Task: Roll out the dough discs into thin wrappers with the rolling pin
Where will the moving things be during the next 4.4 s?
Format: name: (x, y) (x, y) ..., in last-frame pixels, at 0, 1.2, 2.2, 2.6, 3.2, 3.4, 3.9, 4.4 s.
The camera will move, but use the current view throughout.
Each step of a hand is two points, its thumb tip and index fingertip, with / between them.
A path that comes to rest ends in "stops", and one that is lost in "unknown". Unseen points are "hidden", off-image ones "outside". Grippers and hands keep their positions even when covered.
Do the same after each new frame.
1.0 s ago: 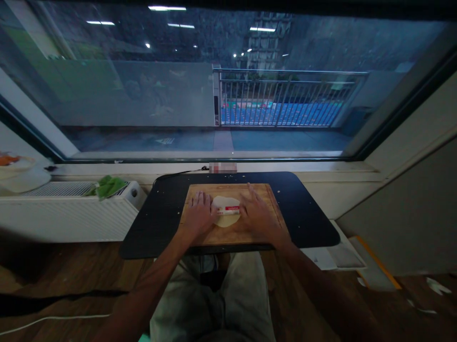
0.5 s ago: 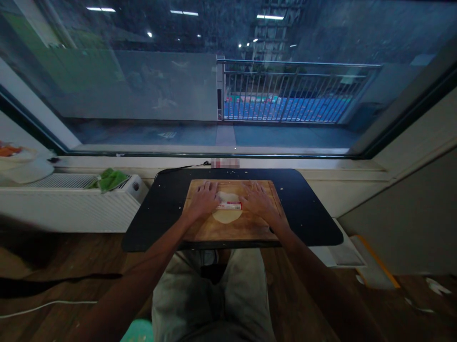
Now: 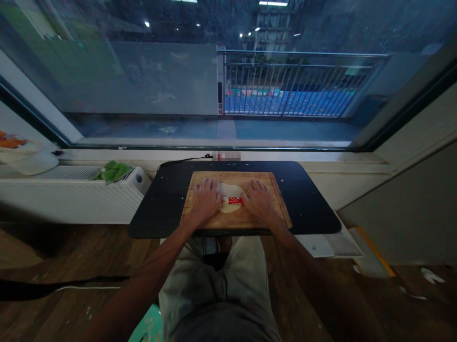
left hand: (218, 190)/(217, 180) (216, 185)/(214, 177) (213, 187)/(214, 175) (212, 174)/(214, 166) (211, 180)/(209, 177) (211, 183)/(210, 179) (212, 186)/(212, 183) (212, 176)/(211, 176)
right hand: (243, 191)/(244, 183) (243, 182)/(244, 176) (244, 189)/(244, 177) (243, 174)/(244, 167) (244, 181)/(245, 172) (244, 185)/(246, 175) (245, 187)/(245, 182) (242, 179)/(244, 174)

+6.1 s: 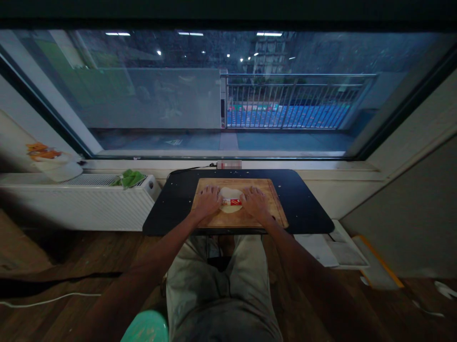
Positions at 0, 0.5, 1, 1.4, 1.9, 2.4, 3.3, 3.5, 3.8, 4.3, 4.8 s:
rolling pin with red and white label: (231, 201) (232, 199) (231, 196) (231, 192) (231, 192) (232, 200) (233, 209) (234, 209) (233, 212) (234, 217) (233, 212)
left hand: (219, 194)/(218, 191) (219, 190)/(218, 189) (219, 183)/(216, 183) (218, 177)/(218, 177) (219, 178)/(216, 177) (219, 193)/(218, 190) (219, 206)/(219, 198) (220, 207)/(220, 198) (220, 210)/(221, 200) (221, 221)/(224, 206) (220, 207)/(221, 197)
right hand: (243, 194)/(245, 192) (243, 190)/(246, 188) (241, 184)/(245, 181) (241, 177)/(244, 175) (242, 178)/(244, 176) (244, 192)/(244, 189) (248, 204)/(248, 194) (248, 205)/(248, 195) (248, 207)/(249, 197) (249, 215)/(248, 202) (246, 202)/(245, 196)

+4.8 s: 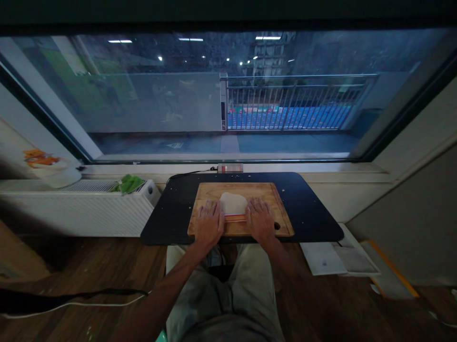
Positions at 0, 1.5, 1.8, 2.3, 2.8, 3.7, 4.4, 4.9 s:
rolling pin with red and white label: (235, 219) (232, 204) (232, 205) (232, 212) (233, 213) (235, 216) (236, 206) (235, 199)
left hand: (221, 213)/(222, 202) (216, 190)/(212, 189) (217, 195)/(215, 192) (218, 201)/(219, 196) (218, 206)/(217, 197) (220, 201)/(219, 192) (221, 191)/(219, 186) (223, 182)/(221, 181)

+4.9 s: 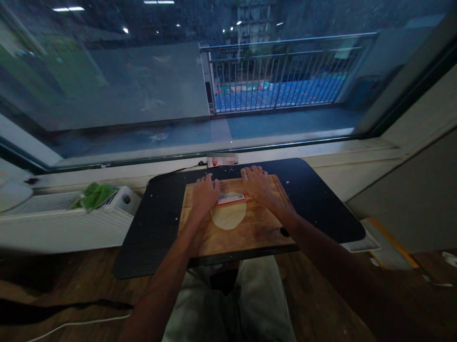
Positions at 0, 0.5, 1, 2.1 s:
rolling pin with red and white label: (231, 199) (232, 204) (235, 205) (221, 204)
pale dough disc: (228, 211) (229, 212) (228, 210) (219, 209)
left hand: (215, 180)/(213, 178) (231, 192)/(231, 191) (234, 197)/(231, 194) (205, 191)/(204, 189)
right hand: (244, 174)/(244, 174) (238, 191)/(237, 192) (246, 207)/(244, 201) (232, 198)/(230, 198)

